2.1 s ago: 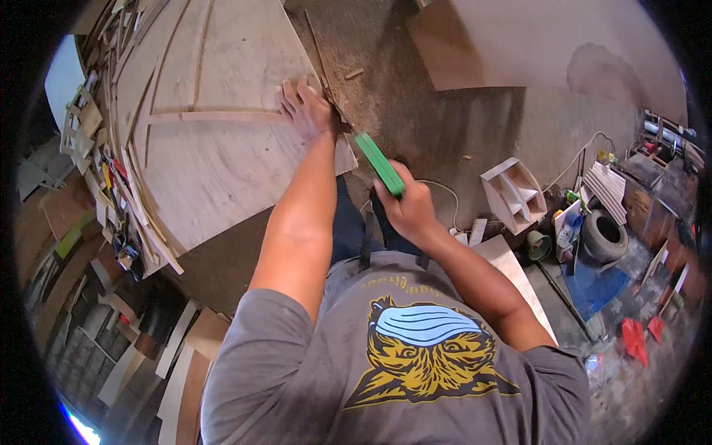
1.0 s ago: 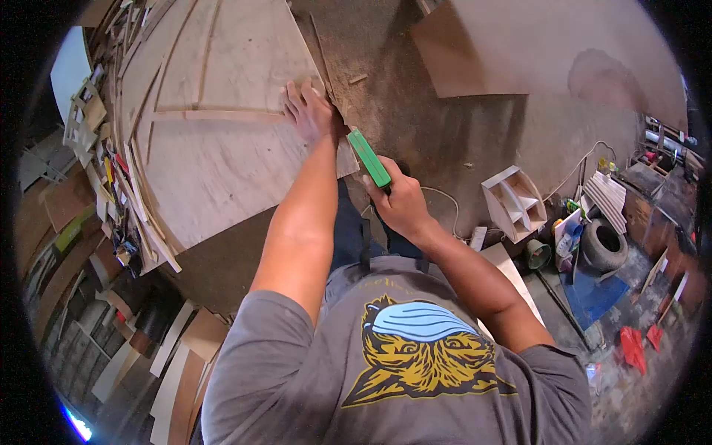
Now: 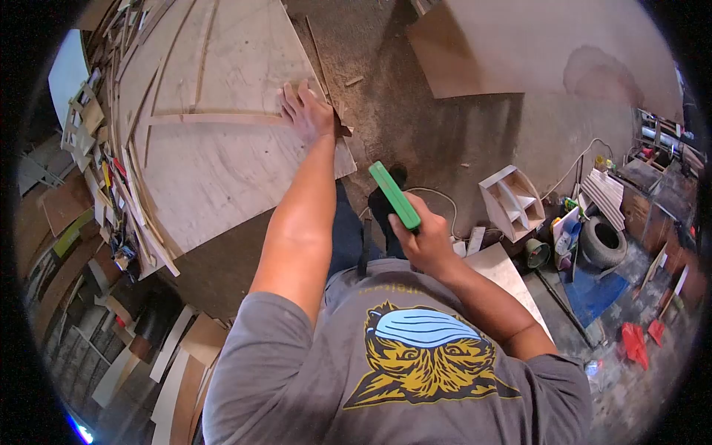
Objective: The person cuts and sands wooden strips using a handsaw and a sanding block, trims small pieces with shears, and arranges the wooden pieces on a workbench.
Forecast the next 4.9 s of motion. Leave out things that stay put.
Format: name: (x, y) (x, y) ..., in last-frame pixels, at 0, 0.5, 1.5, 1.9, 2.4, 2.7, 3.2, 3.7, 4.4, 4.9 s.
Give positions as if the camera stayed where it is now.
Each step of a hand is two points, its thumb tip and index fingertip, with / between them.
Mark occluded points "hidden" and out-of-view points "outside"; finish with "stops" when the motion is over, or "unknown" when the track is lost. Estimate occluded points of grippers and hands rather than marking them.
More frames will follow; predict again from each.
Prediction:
handsaw with green handle: (370, 161) (387, 133) (305, 101) (263, 115) (268, 109) stops
long thin wooden strip: (241, 119) (244, 120) (178, 204) (164, 193) (161, 275) (166, 301) (120, 253) (119, 269) (132, 278) (127, 312)
red-handled shears: (117, 165) (117, 165) (117, 165) (117, 165) (117, 165) (117, 165) (110, 161) (115, 211) (166, 245) (135, 289)
left hand: (312, 90)/(302, 81) (315, 93)/(304, 82) (222, 128)/(216, 134) (155, 185)/(173, 194) (152, 276)/(166, 273) (129, 267)/(138, 263) (115, 251)/(125, 253) (101, 252)/(111, 240) (125, 279)/(137, 273) (121, 312)/(125, 304)
right hand: (390, 215)/(397, 191) (399, 180)/(408, 165) (326, 201)/(319, 181) (289, 189)/(276, 178) (239, 209)/(238, 193) (134, 216)/(136, 201) (111, 169)/(117, 159) (115, 217)/(119, 211) (163, 265)/(162, 247) (144, 304)/(131, 292)

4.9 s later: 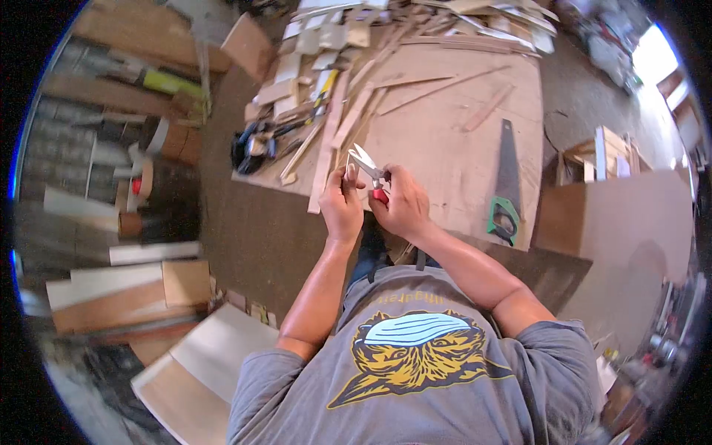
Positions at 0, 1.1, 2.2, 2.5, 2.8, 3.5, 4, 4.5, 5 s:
long thin wooden strip: (350, 178) (219, 262) (262, 246) (258, 181) (236, 202) (235, 232) (284, 193) (318, 155) (286, 143)
red-handled shears: (376, 176) (244, 252) (298, 187) (288, 178) (265, 203) (260, 232) (333, 178) (372, 165) (372, 165)
left hand: (350, 170)/(353, 170) (215, 263)/(221, 258) (265, 193)/(279, 198) (252, 177)/(263, 182) (231, 199)/(240, 198) (229, 233)/(237, 227) (278, 186)/(289, 199) (313, 149)/(319, 165) (279, 137)/(292, 146)
right hand: (377, 195)/(387, 173) (243, 265)/(241, 253) (290, 199)/(296, 184) (280, 191)/(285, 175) (259, 219)/(263, 202) (256, 247)/(258, 237) (320, 191)/(333, 185) (347, 140)/(354, 128) (326, 101)/(330, 98)

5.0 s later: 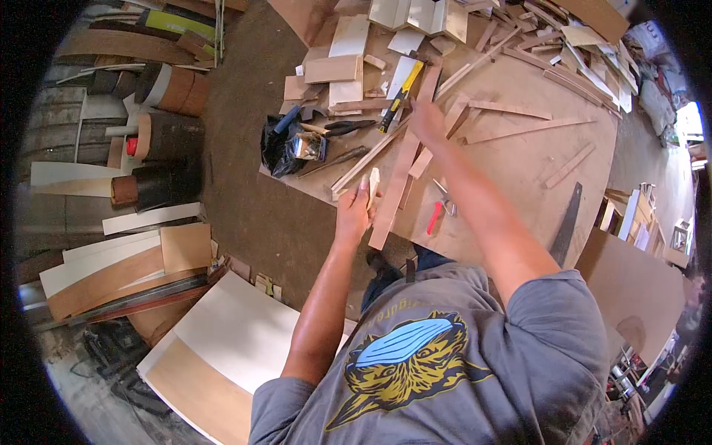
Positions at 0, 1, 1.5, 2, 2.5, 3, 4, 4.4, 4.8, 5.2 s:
long thin wooden strip: (373, 189) (354, 311) (391, 335) (463, 343) (485, 347) (503, 346) (504, 235) (505, 259) (562, 283) (583, 256)
small brown sanding block: hidden (392, 278) (433, 310) (495, 317) (526, 313) (537, 306) (500, 190) (493, 199) stops
left hand: (364, 180)/(380, 195) (354, 298)/(359, 308) (395, 326)/(391, 335) (473, 335)/(461, 347) (519, 323)/(508, 334) (537, 317)/(528, 329) (507, 225)/(507, 240) (541, 231)/(541, 242) (586, 285)/(578, 273) (579, 260)/(568, 246)
right hand: (411, 111)/(416, 106) (390, 321)/(371, 319) (432, 355)/(427, 354) (499, 355)/(502, 353) (542, 347)/(547, 345) (554, 338)/(558, 337) (512, 205)/(507, 194) (555, 236)/(551, 230) (606, 290)/(603, 288) (591, 317)/(587, 314)

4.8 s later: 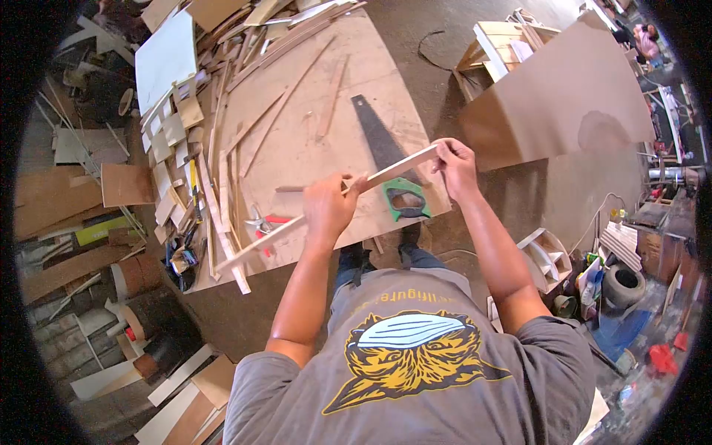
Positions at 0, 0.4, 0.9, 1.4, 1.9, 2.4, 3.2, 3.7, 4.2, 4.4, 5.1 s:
handsaw with green handle: (387, 156) (387, 156) (387, 156) (392, 161) (462, 176) (477, 169) (478, 164) (462, 162) (462, 165) (462, 166) (455, 150)
long thin wooden strip: (328, 207) (382, 149) (352, 179) (342, 183) (381, 192) (397, 206) (431, 142) (430, 137) stops
left hand: (360, 178)/(344, 179) (364, 160)/(358, 159) (336, 140)/(349, 150) (342, 174)/(346, 187) (380, 196)/(377, 205) (397, 208)/(386, 216) (428, 145)/(420, 131) unknown
right hand: (437, 145)/(431, 148) (490, 179)/(482, 182) (415, 223)/(424, 213) (397, 222)/(401, 206) (465, 206)/(468, 203) (488, 198)/(494, 200) (487, 192)/(493, 190) (475, 191)/(481, 190) (475, 194)/(480, 191) (474, 195)/(480, 194) (468, 179)/(475, 179)

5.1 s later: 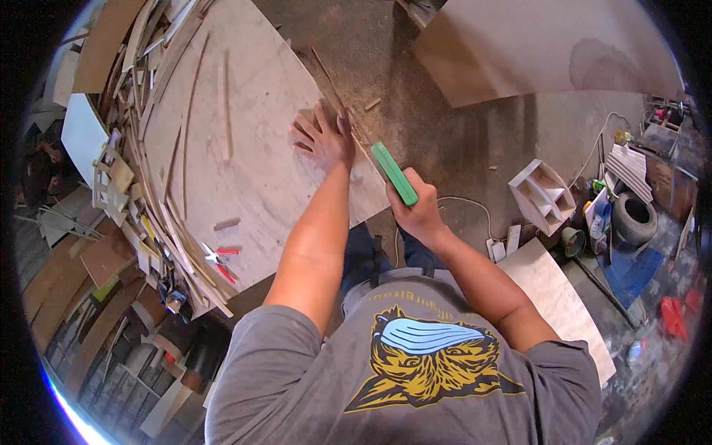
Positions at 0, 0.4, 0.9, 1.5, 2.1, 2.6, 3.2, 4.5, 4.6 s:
handsaw with green handle: (370, 142) (365, 141) (373, 147) (375, 150) (348, 105) (374, 142) (350, 116) (359, 128) (344, 109)
right hand: (389, 189)/(400, 187) (386, 185)/(395, 184) (392, 190)/(400, 189) (393, 194)/(398, 189) (371, 149)/(374, 146) (395, 186)/(400, 184) (376, 163)/(382, 163) (384, 174)/(385, 169) (373, 161)/(373, 155)

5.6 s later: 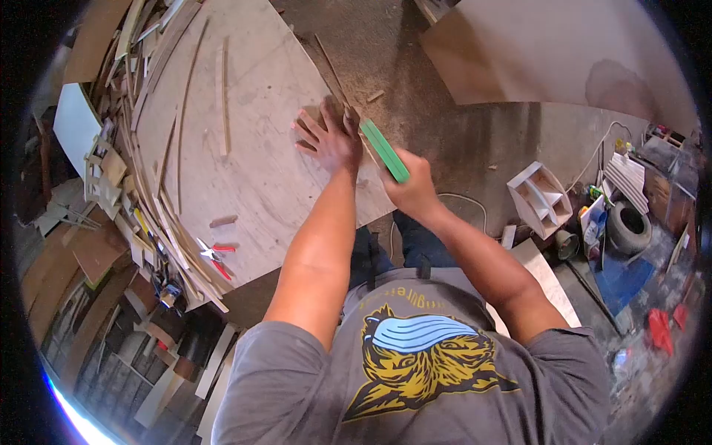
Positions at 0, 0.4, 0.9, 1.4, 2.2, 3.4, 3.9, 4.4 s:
handsaw with green handle: (362, 120) (358, 119) (390, 161) (366, 126) (416, 161) (255, 194) (247, 204) (247, 204)
long thin wooden strip: (350, 112) (348, 115) (348, 114) (348, 113) (350, 110) (262, 314) (244, 342) (236, 345)
right hand: (383, 169)/(383, 161) (378, 168)/(379, 158) (408, 209)/(413, 206) (384, 178)/(387, 171) (422, 204)/(431, 201) (294, 238)/(288, 231) (221, 275)/(214, 252) (225, 274)/(214, 251)

